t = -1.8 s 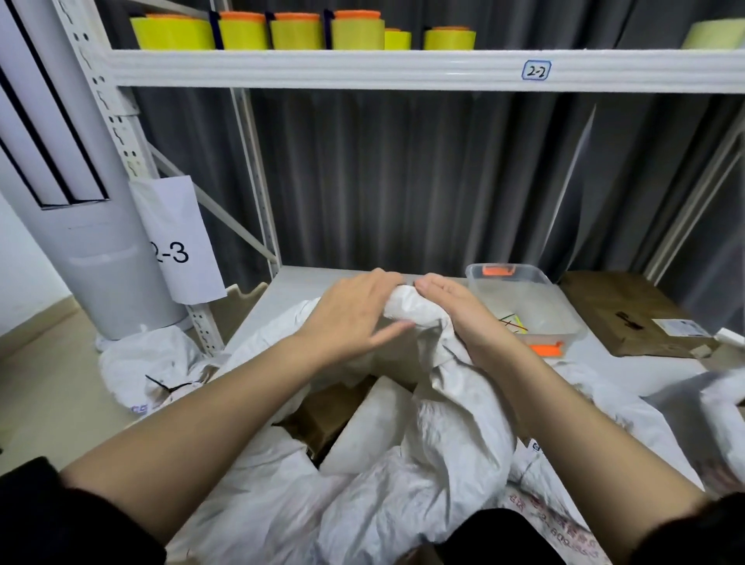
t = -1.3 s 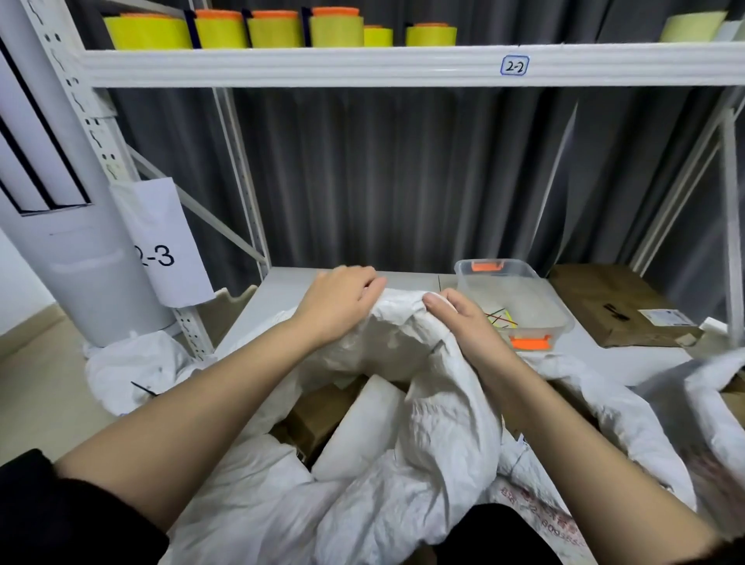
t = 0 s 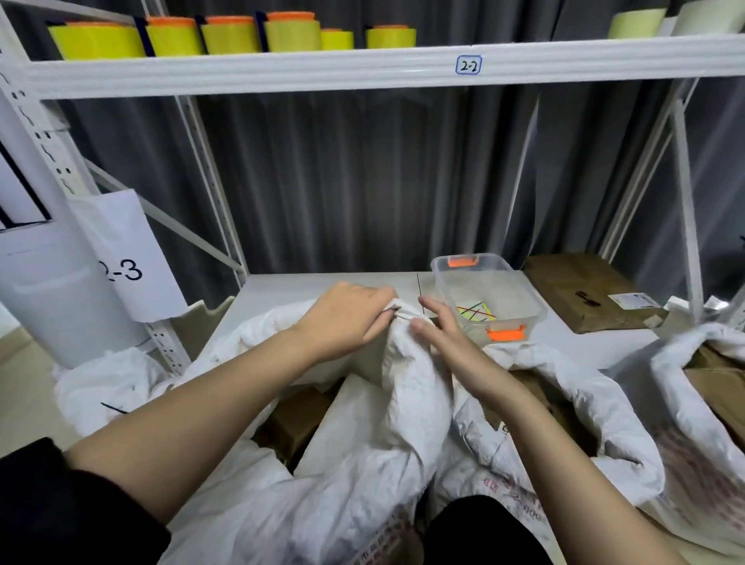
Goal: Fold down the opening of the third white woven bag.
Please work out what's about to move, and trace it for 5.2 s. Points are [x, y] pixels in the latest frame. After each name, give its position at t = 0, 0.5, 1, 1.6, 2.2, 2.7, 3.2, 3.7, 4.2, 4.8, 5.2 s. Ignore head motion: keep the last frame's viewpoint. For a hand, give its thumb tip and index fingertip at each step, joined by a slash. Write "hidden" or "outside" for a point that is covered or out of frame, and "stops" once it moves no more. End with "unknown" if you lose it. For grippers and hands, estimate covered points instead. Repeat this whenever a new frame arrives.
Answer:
white woven bag with red print: [320, 443] [315, 441] [325, 420] [317, 429] [312, 416] [318, 439] [320, 436] [321, 448] [316, 455] stops
left hand: [393, 307]/[384, 307] [387, 289]/[385, 293] [363, 347]/[371, 283] [331, 334]/[340, 310] [316, 320]/[325, 300] [309, 351]/[314, 332] [334, 353]/[344, 344] [319, 370]/[322, 352] [336, 384]/[328, 366] [330, 369]/[322, 348] [323, 399]/[319, 379]
right hand: [407, 320]/[411, 301] [416, 336]/[403, 329] [410, 284]/[408, 272] [399, 337]/[367, 289] [381, 297]/[353, 291] [401, 335]/[382, 307] [363, 359]/[340, 316] [378, 340]/[360, 331] [368, 348]/[354, 346] [348, 353]/[340, 351] [404, 347]/[364, 334]

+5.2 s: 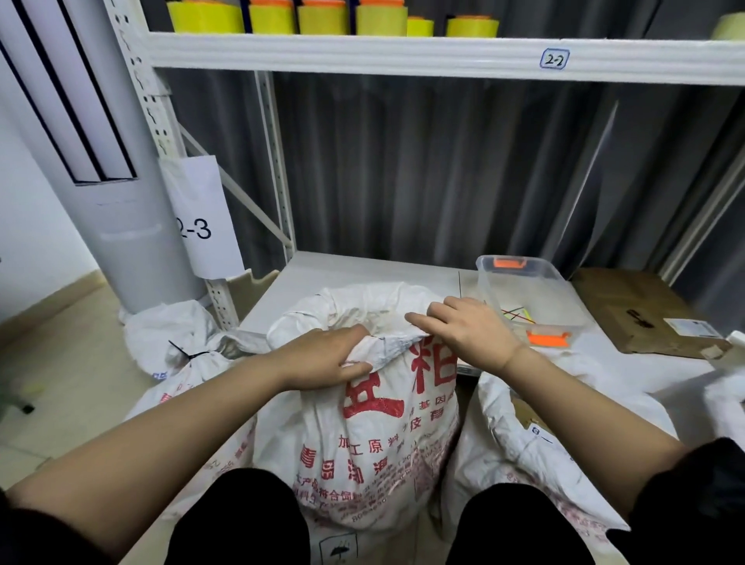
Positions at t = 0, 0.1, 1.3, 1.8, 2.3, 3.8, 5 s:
white woven bag with red print: [361, 414] [361, 415] [354, 426] [348, 428] [344, 429] [350, 421] [376, 404]
left hand: [372, 363]/[368, 345] [363, 359]/[364, 333] [326, 373]/[335, 355] [311, 355]/[314, 353] [307, 377]/[300, 342] [267, 382]/[274, 359] [340, 337]/[324, 310]
right hand: [450, 329]/[415, 310] [454, 329]/[421, 310] [402, 362]/[400, 354] [355, 363]/[364, 342] [322, 387]/[328, 372] [318, 352]/[306, 331] [332, 304]/[333, 311]

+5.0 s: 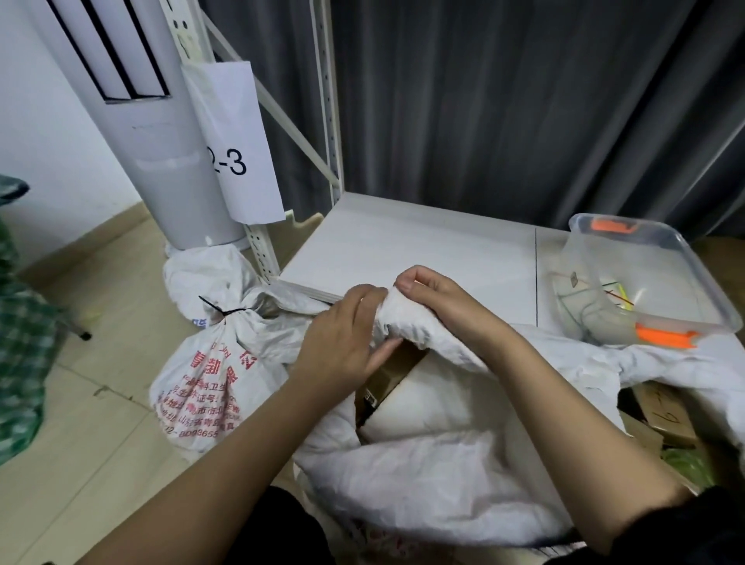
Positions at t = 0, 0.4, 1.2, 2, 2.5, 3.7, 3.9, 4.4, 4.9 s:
white woven bag with red print: [448, 431] [438, 431] [438, 424] [458, 426] [459, 420] [453, 409] [452, 408] [441, 412] [434, 417]
left hand: [402, 330]/[382, 289] [377, 308]/[375, 313] [431, 307]/[417, 276] [506, 324]/[502, 265] [490, 296]/[481, 271] [548, 282]/[527, 286] [555, 295]/[552, 282] [564, 301]/[556, 309] [556, 446]/[551, 352]
right hand: [394, 284]/[394, 293] [424, 312]/[425, 312] [453, 291]/[467, 315] [501, 269]/[502, 275] [546, 267]/[529, 292] [577, 341]/[578, 328] [581, 334]/[576, 334] [579, 381]/[597, 352] [592, 367]/[599, 349]

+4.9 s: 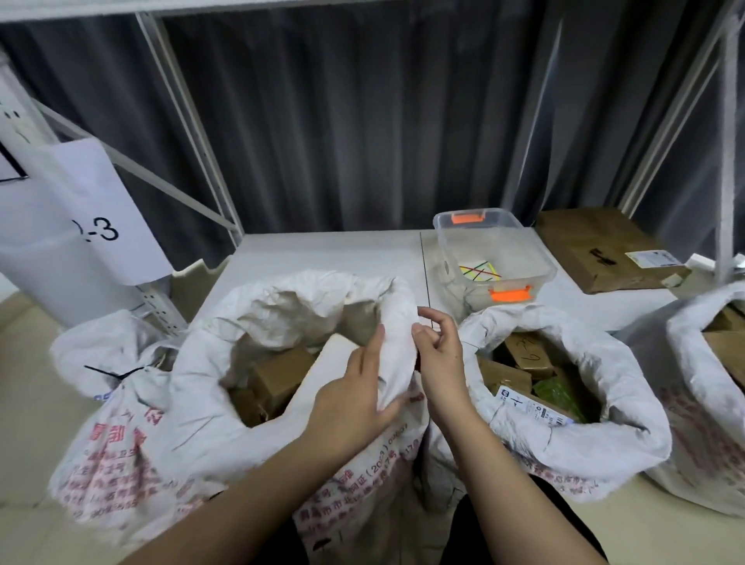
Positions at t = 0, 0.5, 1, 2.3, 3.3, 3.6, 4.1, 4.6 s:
white woven bag with red print: [303, 402] [315, 414] [309, 423] [309, 414] [304, 432] [296, 439] [298, 436] [299, 433]
left hand: [404, 395]/[383, 323] [351, 397]/[344, 368] [348, 394]/[365, 360] [321, 446]/[335, 423] [244, 431]/[254, 424] [256, 425]/[268, 413] [246, 452]/[249, 426] [229, 467]/[211, 420]
right hand: [417, 327]/[416, 312] [431, 334]/[438, 318] [392, 385]/[367, 355] [394, 378]/[384, 365] [329, 423]/[323, 401] [293, 448]/[271, 404] [315, 432]/[308, 401] [262, 459]/[249, 429]

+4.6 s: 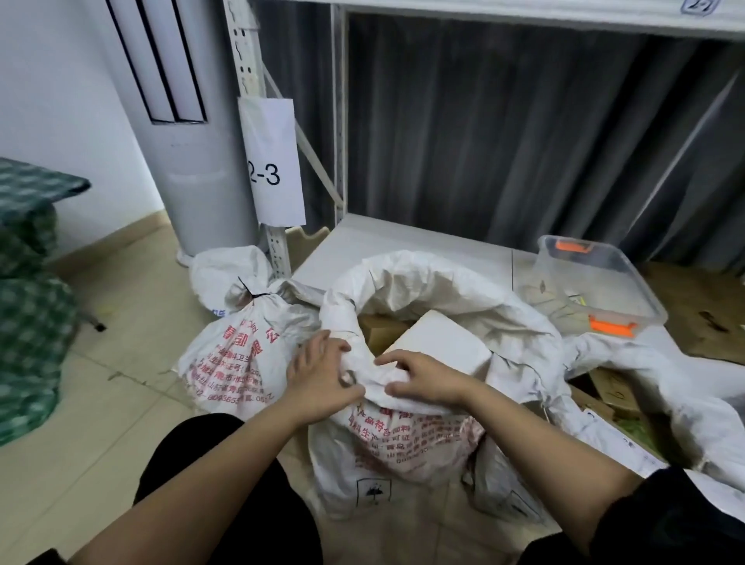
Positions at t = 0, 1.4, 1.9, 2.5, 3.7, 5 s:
left hand: [361, 381]/[348, 342] [361, 332]/[333, 314] [331, 321]/[329, 328] [363, 302]/[349, 287] [388, 279]/[380, 290] [453, 293]/[448, 293]
right hand: [385, 385]/[373, 360] [337, 286]/[354, 305] [368, 304]/[368, 291] [373, 293]/[372, 275] [442, 292]/[444, 298] [484, 305]/[488, 291]

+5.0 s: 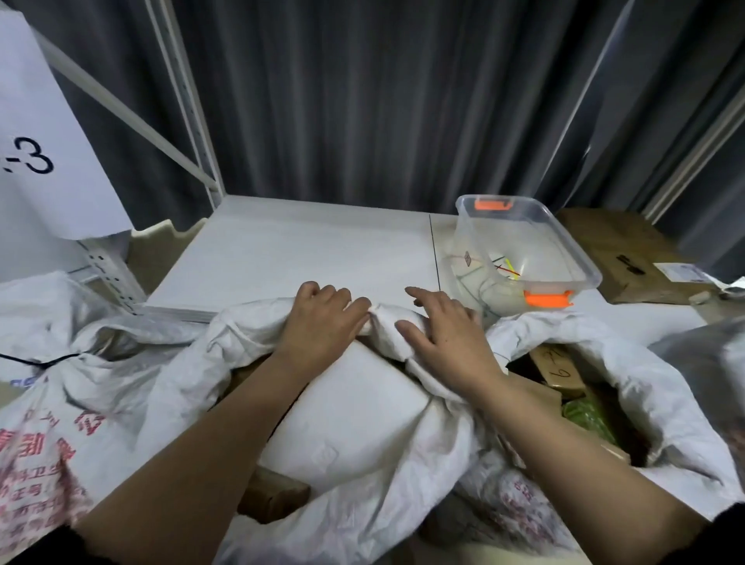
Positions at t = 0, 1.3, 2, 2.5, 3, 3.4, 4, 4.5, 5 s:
white woven bag with red print: [320, 431] [298, 433] [314, 445] [310, 479] [324, 462] [314, 472] [322, 433] [334, 435] [328, 427]
left hand: [357, 307]/[351, 307] [414, 323]/[413, 316] [400, 493]/[415, 415] [233, 515]/[198, 479] [235, 552]/[204, 507] [155, 519]/[152, 496] [237, 352]/[233, 312] [228, 337]/[235, 318] [285, 339]/[300, 305]
right hand: [400, 322]/[404, 295] [448, 391]/[439, 358] [474, 376]/[471, 352] [442, 423]/[447, 380] [450, 431]/[456, 392] [459, 416]/[475, 404] [387, 328]/[387, 302] [419, 319]/[415, 310] [348, 316]/[345, 294]

